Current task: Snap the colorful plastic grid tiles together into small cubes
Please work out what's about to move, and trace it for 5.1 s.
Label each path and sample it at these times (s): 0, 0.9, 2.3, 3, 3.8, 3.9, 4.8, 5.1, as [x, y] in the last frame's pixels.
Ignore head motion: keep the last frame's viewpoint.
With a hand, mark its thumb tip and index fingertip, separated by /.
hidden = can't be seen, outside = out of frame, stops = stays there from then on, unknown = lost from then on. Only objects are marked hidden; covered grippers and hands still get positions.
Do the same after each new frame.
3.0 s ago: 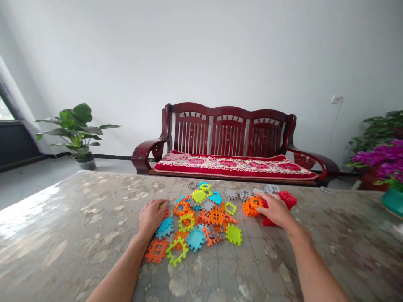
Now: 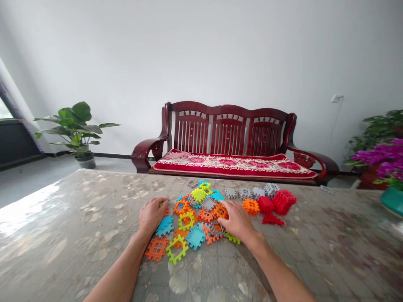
orange grid tile: [220, 211] [251, 203] stops
gray grid tile: [214, 232] [214, 232] [216, 230] [219, 218] [211, 214] [208, 215] [204, 217] [204, 217]
right hand: [222, 219]/[219, 202] [257, 210]/[249, 193] [224, 247]/[217, 222] [220, 222]/[218, 224] [218, 218]/[212, 211] [218, 217]/[211, 210] [221, 224]/[220, 227] [224, 220]/[223, 222]

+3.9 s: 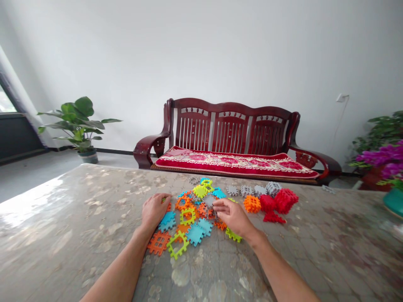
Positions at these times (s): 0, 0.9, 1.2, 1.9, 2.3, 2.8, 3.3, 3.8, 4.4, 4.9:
orange window tile: hidden hidden [222, 215] [227, 209] [226, 206] [221, 219] [221, 219] [251, 201] stops
right hand: [220, 214]/[213, 207] [223, 220]/[222, 224] [226, 217]/[225, 218] [229, 218]/[230, 206] [233, 210]/[224, 204] [226, 228]/[219, 210] [226, 227]/[215, 211] [254, 204]/[248, 186] [258, 205]/[252, 188] [236, 216]/[227, 209]

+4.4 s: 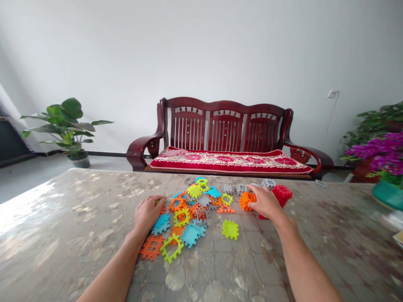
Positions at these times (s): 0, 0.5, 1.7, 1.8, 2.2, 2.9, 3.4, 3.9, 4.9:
orange triangular tile: hidden hidden hidden outside outside [213, 256] [209, 224] [212, 226] [212, 226]
left hand: [163, 199]/[164, 199] [164, 199]/[165, 199] [161, 197]/[164, 196] [160, 198]/[163, 193] [155, 210]/[154, 199] [158, 214]/[157, 205] [166, 202]/[168, 198] [179, 207]/[178, 205] [178, 206]/[186, 203]
right hand: [253, 202]/[247, 186] [231, 215]/[222, 209] [217, 247]/[209, 219] [218, 254]/[211, 225] [219, 268]/[214, 240] [211, 269]/[215, 230] [209, 218]/[209, 205] [213, 216]/[209, 209] [215, 216]/[210, 208]

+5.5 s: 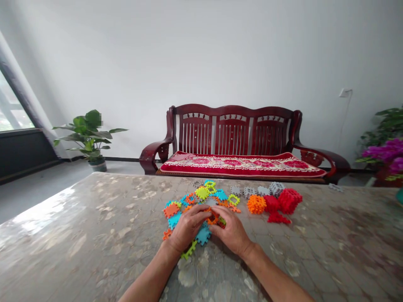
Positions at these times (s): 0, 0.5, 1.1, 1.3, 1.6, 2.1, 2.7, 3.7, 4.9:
orange frame tile: [213, 218] [236, 195] [257, 200] [257, 201] [257, 200] [255, 200] hidden [256, 200] [256, 200]
lime green square frame tile: [191, 221] [191, 221] [191, 221] [191, 221] [191, 221] [191, 221] [191, 221] [191, 221] [193, 231]
left hand: [206, 218]/[213, 215] [180, 201]/[184, 193] [161, 201]/[164, 196] [162, 202]/[164, 197] [162, 202]/[165, 198] [162, 203]/[166, 199] [167, 203]/[170, 200] [191, 214]/[188, 206] [191, 215]/[187, 210]
right hand: [210, 226]/[210, 208] [237, 202]/[238, 189] [258, 200]/[264, 192] [258, 200]/[264, 192] [258, 200]/[265, 192] [256, 200]/[258, 190] [241, 204]/[238, 195] [222, 222]/[216, 221] [222, 221]/[216, 221]

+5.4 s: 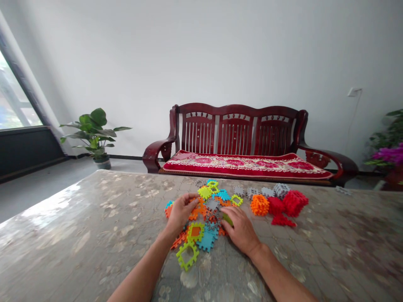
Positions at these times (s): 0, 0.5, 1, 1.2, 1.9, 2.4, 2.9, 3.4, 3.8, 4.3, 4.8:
orange cutout tile: [198, 209] [214, 217] [223, 213] [251, 194] [260, 201] [260, 201] [260, 201] [260, 201] [260, 201] [260, 201] hidden
orange grid tile: hidden hidden hidden [191, 213] [191, 213] [191, 213] [192, 214] [190, 214] [194, 205] [214, 218] [238, 198]
left hand: [200, 201]/[199, 198] [216, 213]/[212, 196] [208, 202]/[206, 193] [178, 189]/[177, 184] [163, 200]/[165, 196] [168, 200]/[170, 198] [189, 210]/[188, 208] [193, 218]/[187, 209] [194, 208]/[192, 209] [206, 218]/[208, 222] [191, 202]/[191, 194]
right hand: [224, 220]/[219, 212] [218, 228]/[216, 207] [229, 218]/[223, 202] [250, 200]/[251, 184] [266, 202]/[264, 186] [250, 203]/[243, 194] [228, 220]/[222, 216] [229, 220]/[222, 218] [231, 219]/[223, 216] [214, 229]/[214, 210] [238, 204]/[238, 191]

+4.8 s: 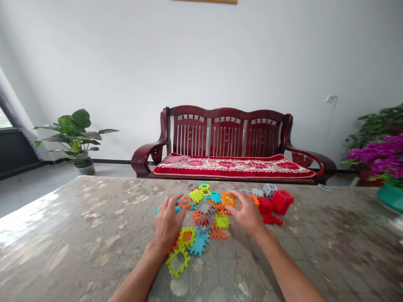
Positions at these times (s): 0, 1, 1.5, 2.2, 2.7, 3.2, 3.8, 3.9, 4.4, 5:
orange triangular tile: [218, 233] [218, 233] [218, 233] [218, 233] [208, 247] [211, 253] stops
orange grid tile: [229, 200] [250, 201] stops
lime green arch frame tile: [178, 262] [178, 262] [178, 262] [178, 262] [165, 283] [163, 291] stops
lime green square frame tile: [187, 237] [187, 237] [187, 237] [187, 237] [177, 252] [176, 258] stops
blue solid tile: [198, 243] [198, 243] [198, 243] [198, 243] [188, 263] [188, 271] stops
lime green solid tile: [222, 221] [222, 221] [222, 221] [222, 221] [207, 225] [210, 232] stops
gray solid tile: [205, 207] [205, 207] [205, 207] [205, 207] [184, 224] [183, 228] stops
left hand: [182, 206]/[181, 198] [162, 207]/[163, 202] [165, 205]/[166, 202] [167, 205]/[168, 202] [168, 205]/[168, 203] stops
right hand: [229, 206]/[229, 193] [228, 207]/[224, 197] [205, 225]/[203, 210] [218, 212]/[218, 202] [207, 229]/[206, 214] [219, 217]/[213, 208] [228, 215]/[221, 213] [231, 214]/[223, 212] stops

